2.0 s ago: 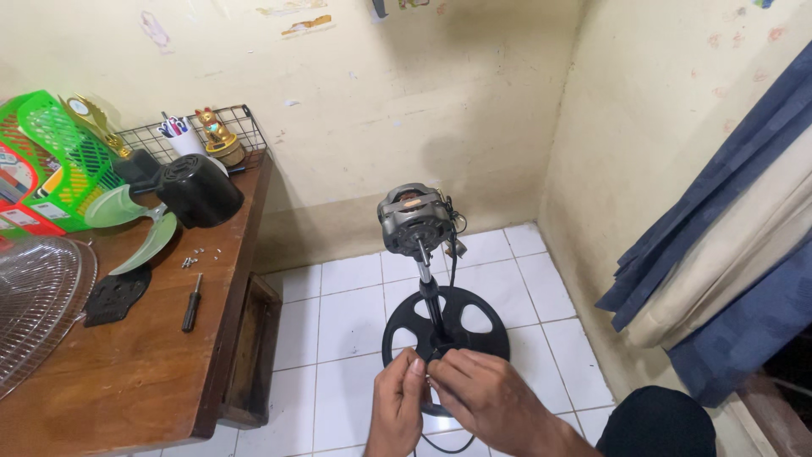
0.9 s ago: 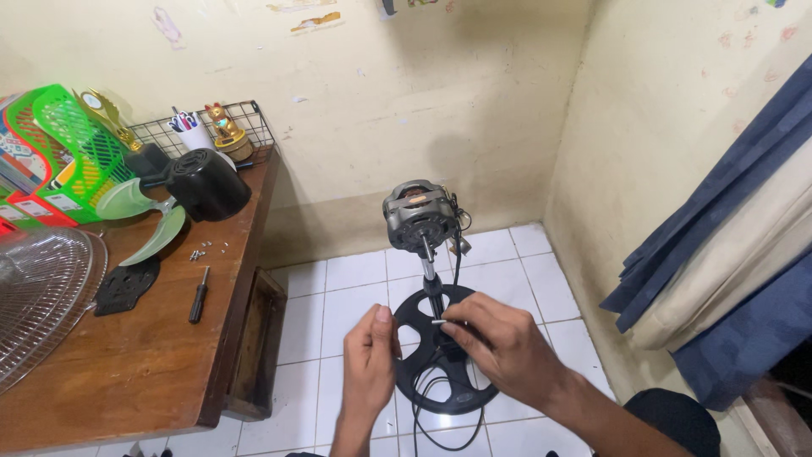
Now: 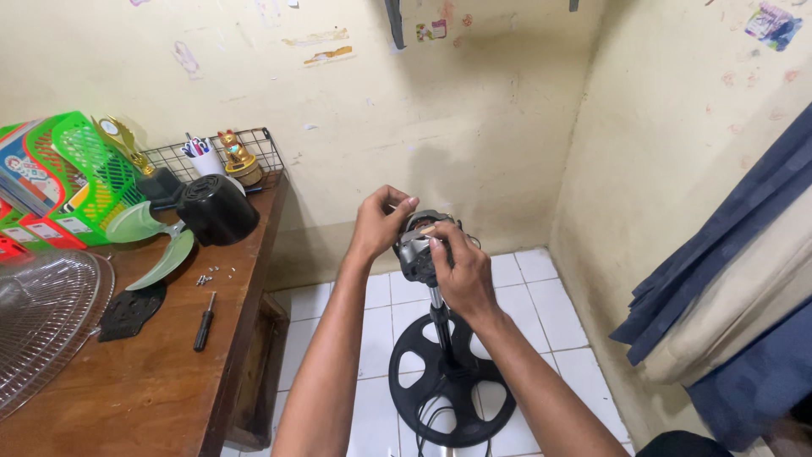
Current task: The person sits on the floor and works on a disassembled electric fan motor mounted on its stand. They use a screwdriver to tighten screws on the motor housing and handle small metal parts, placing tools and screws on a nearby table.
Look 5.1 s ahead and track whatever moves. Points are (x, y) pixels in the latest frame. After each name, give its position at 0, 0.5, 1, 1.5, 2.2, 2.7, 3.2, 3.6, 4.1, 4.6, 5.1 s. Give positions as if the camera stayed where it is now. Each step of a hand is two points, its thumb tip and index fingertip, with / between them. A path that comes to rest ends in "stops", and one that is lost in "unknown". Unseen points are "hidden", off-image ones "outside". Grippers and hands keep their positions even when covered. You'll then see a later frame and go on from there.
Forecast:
grey metal fan motor on stand: (422, 244) (423, 251) (423, 250) (433, 255) (436, 254) (434, 255) (437, 254) (437, 253) (440, 259) (431, 259) (425, 255)
left hand: (413, 198)/(405, 205) (403, 229)/(397, 241) (385, 220)/(381, 232) (412, 211)/(414, 223) (409, 219)/(409, 230) (410, 220)/(411, 231) (411, 220)/(411, 230) (412, 220)/(412, 231) (411, 223)/(412, 232) (395, 226)/(400, 234) (405, 266)/(404, 257)
right hand: (435, 240)/(434, 230) (438, 220)/(440, 219) (432, 215)/(428, 214) (438, 220)/(438, 218) (456, 262)/(453, 252) (447, 260)/(447, 253) (448, 265)/(449, 255) (445, 267)/(444, 259) (450, 257)/(438, 227) (440, 264)/(422, 247) (440, 262)/(424, 246)

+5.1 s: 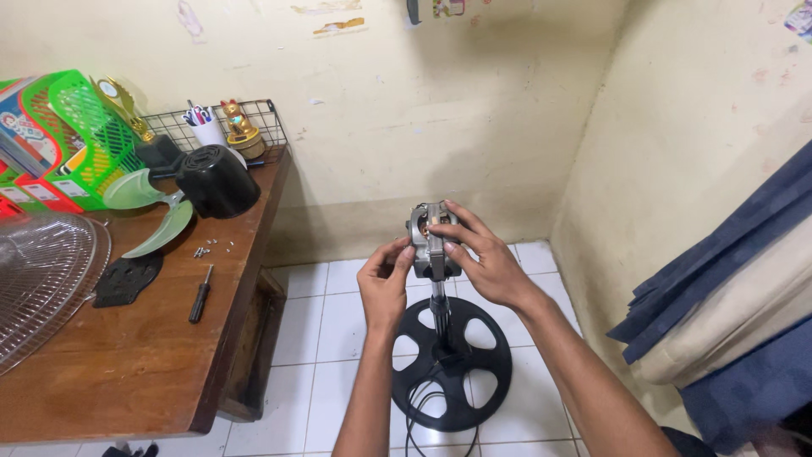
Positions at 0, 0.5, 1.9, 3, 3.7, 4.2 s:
left hand: (410, 250)/(409, 241) (420, 261)/(415, 250) stops

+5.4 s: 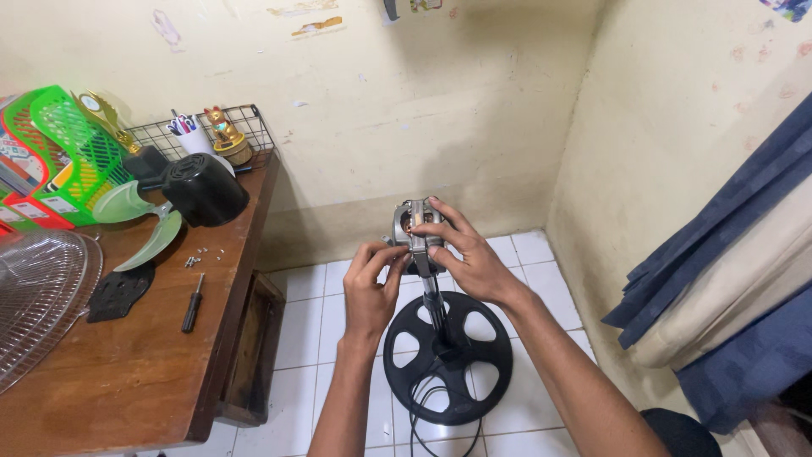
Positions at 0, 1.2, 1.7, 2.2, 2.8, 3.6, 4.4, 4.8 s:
grey metal fan motor on stand: (419, 236) (419, 235) (415, 234) (413, 233) (411, 235) (408, 236) (383, 256) (383, 256)
left hand: (406, 258)/(403, 247) (408, 253)/(408, 243) (406, 256)/(409, 243) (412, 268)/(411, 242) (427, 283)/(410, 244) (435, 289)/(407, 244) (304, 355)/(267, 324) outside
right hand: (431, 251)/(413, 231) (434, 251)/(417, 228) (437, 247)/(419, 226) (440, 245)/(420, 225) (442, 243)/(425, 224) (442, 241)/(425, 224) (348, 349)/(339, 313) (227, 449)/(215, 423)

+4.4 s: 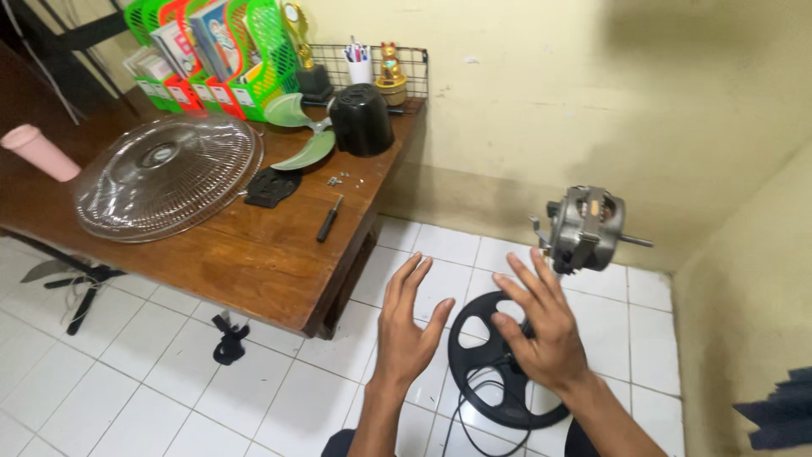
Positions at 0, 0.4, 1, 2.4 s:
left hand: (450, 302)/(427, 260) (252, 373)/(226, 354) outside outside
right hand: (494, 314)/(498, 277) (355, 353)/(351, 327) (265, 432)/(264, 425) outside/(295, 453)

